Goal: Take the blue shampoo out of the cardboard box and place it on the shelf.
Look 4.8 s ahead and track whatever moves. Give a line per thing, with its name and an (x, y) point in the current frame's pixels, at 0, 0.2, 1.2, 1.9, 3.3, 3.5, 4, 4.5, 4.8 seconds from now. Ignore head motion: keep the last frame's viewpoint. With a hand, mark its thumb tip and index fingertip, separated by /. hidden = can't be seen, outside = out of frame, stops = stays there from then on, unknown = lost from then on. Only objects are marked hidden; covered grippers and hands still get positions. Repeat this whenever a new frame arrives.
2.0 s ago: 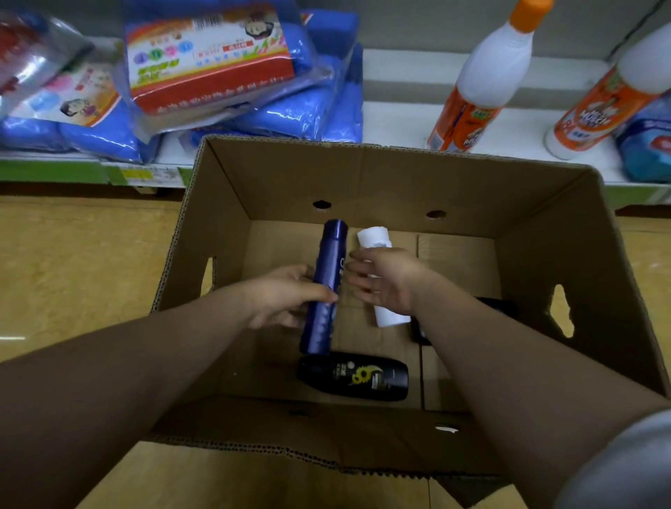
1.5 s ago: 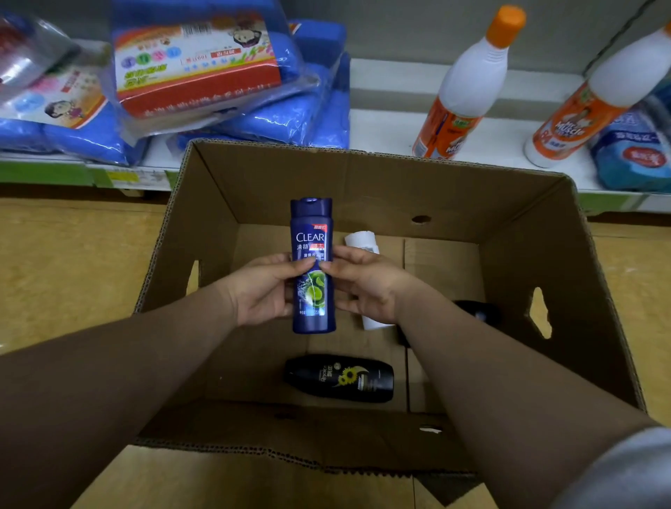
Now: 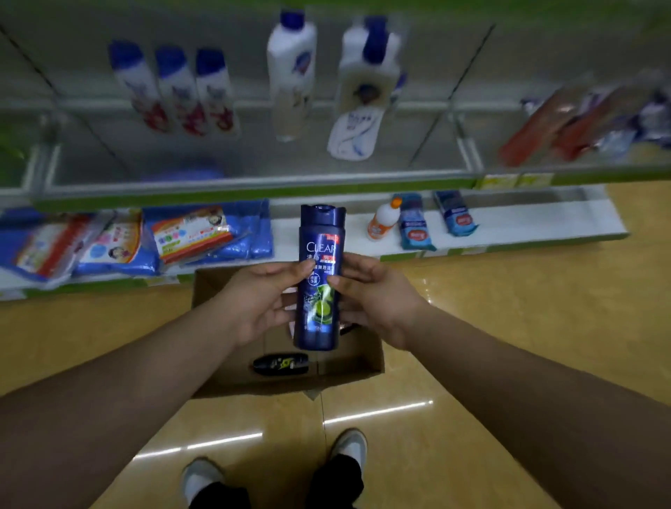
dark blue Clear shampoo bottle: (320, 277) (383, 204) hidden hidden hidden hidden hidden hidden hidden
left hand: (316, 269)/(317, 268) (381, 190)/(370, 198) unknown
right hand: (330, 282)/(326, 260) (392, 212)/(386, 183) unknown

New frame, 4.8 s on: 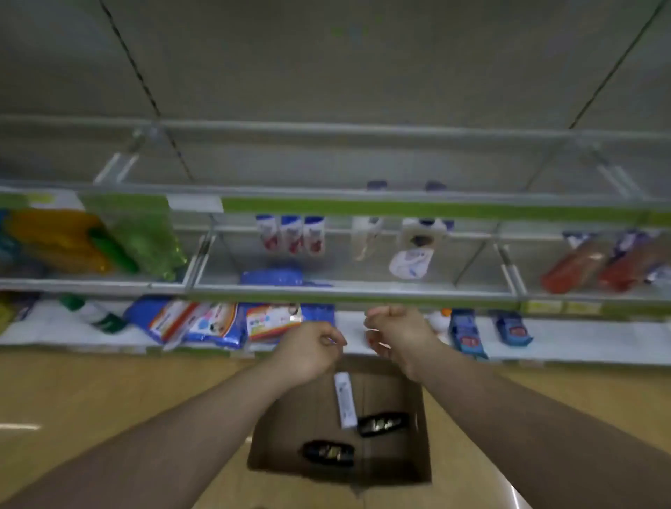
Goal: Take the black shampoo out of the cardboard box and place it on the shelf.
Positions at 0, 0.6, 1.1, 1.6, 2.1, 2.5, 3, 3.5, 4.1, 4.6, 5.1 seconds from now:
black Rejoice shampoo bottle: (328, 453) (328, 453) (328, 453) (330, 459) (329, 430) (333, 409) (332, 402) (322, 398) (197, 225) outside outside
left hand: (338, 347)/(347, 346) (306, 433)/(309, 432) (317, 435)/(317, 423) (316, 465)/(324, 446) (327, 404)/(326, 400) (333, 417)/(335, 403) (329, 403)/(333, 397) (318, 401)/(325, 397) (205, 230)/(219, 219) outside outside
right hand: (366, 320)/(365, 317) (347, 408)/(345, 404) (333, 439)/(332, 432) (336, 465)/(331, 447) (333, 438)/(330, 430) (334, 415)/(334, 409) (335, 407)/(336, 400) (326, 405)/(326, 396) (218, 237)/(219, 219) outside outside

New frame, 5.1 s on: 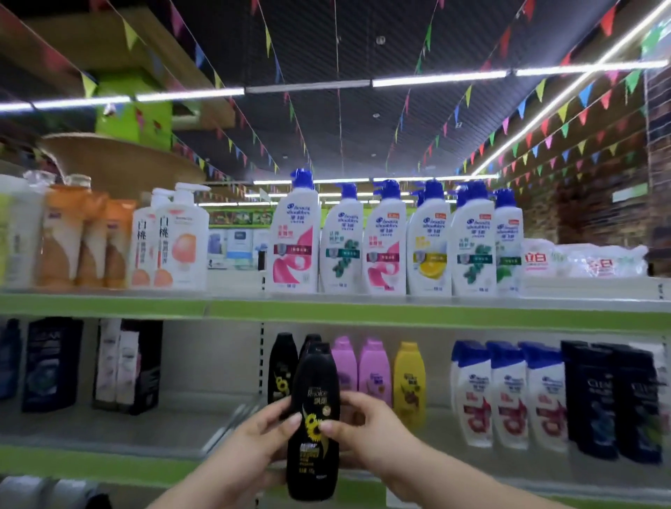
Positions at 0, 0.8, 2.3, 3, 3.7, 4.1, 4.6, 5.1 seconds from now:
black Rejoice shampoo bottle: (313, 422) (272, 394) (282, 382) stops
left hand: (300, 420)/(307, 398) (267, 404)/(274, 388) (274, 403)/(269, 389) (262, 409)/(252, 411) outside outside outside outside
right hand: (320, 426)/(318, 400) (277, 403)/(281, 386) (298, 403)/(293, 394) (330, 419)/(327, 415) outside outside outside outside

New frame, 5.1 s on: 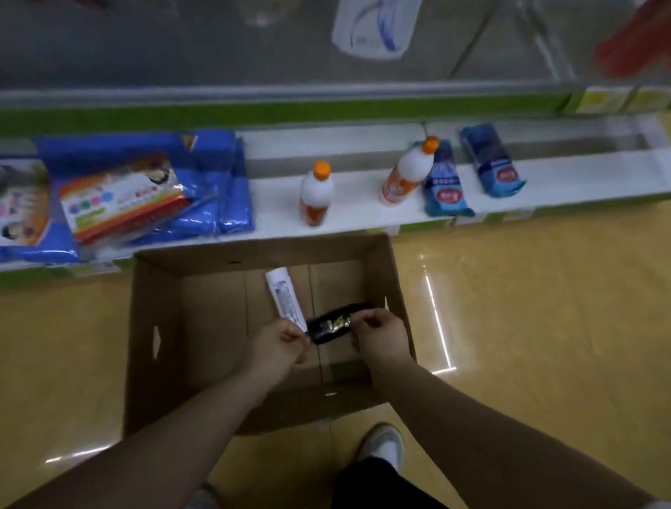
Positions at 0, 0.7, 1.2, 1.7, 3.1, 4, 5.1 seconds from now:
black Rejoice shampoo bottle: (340, 322) (346, 318) (338, 323) (318, 313) hidden hidden hidden
left hand: (306, 338)/(307, 341) (332, 318)/(330, 308) (334, 314)/(332, 320) (320, 319)/(314, 309) unknown
right hand: (355, 319)/(349, 317) (341, 320)/(343, 321) (332, 314)/(342, 320) (333, 316)/(333, 308) unknown

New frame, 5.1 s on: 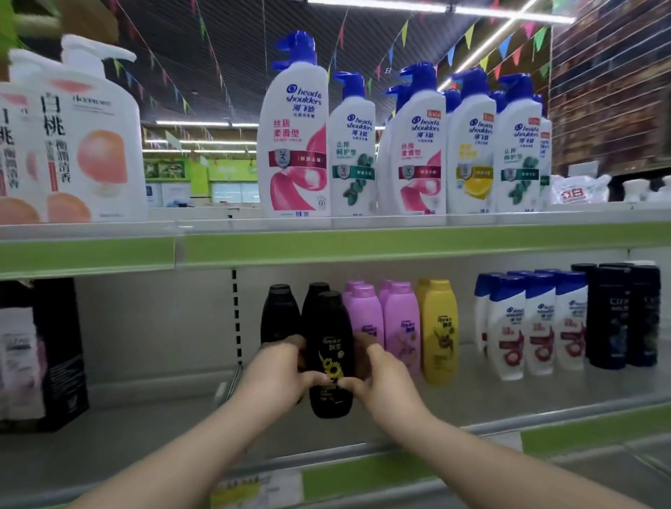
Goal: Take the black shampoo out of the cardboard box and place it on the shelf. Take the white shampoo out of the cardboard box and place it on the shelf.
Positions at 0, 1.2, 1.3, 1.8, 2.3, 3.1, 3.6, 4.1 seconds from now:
black Rejoice shampoo bottle: (330, 356) (325, 344) (325, 345) (315, 344) stops
left hand: (330, 373)/(313, 354) (315, 385)/(302, 381) (319, 386)/(304, 381) (348, 385)/(345, 391) (511, 459)/(522, 472) outside outside outside
right hand: (337, 375)/(353, 346) (330, 380)/(338, 372) (330, 381)/(339, 373) (358, 388)/(370, 383) (506, 438)/(519, 434) outside outside outside

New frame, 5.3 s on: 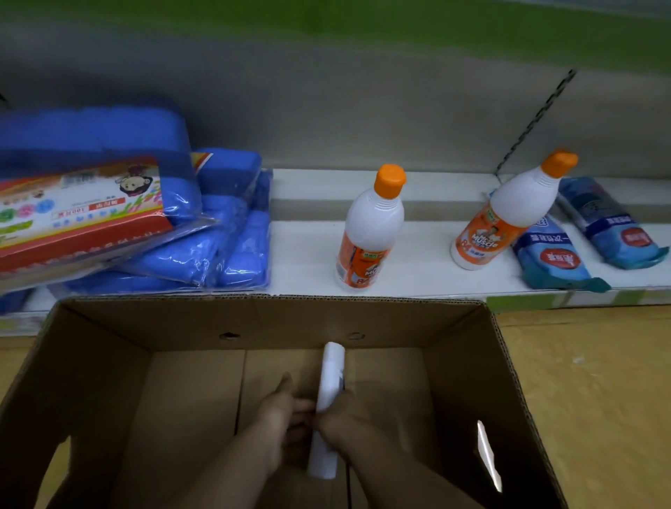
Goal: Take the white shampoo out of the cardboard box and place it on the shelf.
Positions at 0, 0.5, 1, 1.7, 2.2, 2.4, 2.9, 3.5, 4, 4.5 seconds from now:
white Clear shampoo bottle: (328, 409) (379, 372) hidden hidden hidden hidden hidden hidden hidden hidden
left hand: (293, 375)/(325, 410) (349, 386)/(350, 395) unknown
right hand: (311, 410)/(332, 396) (335, 439)/(329, 390) unknown

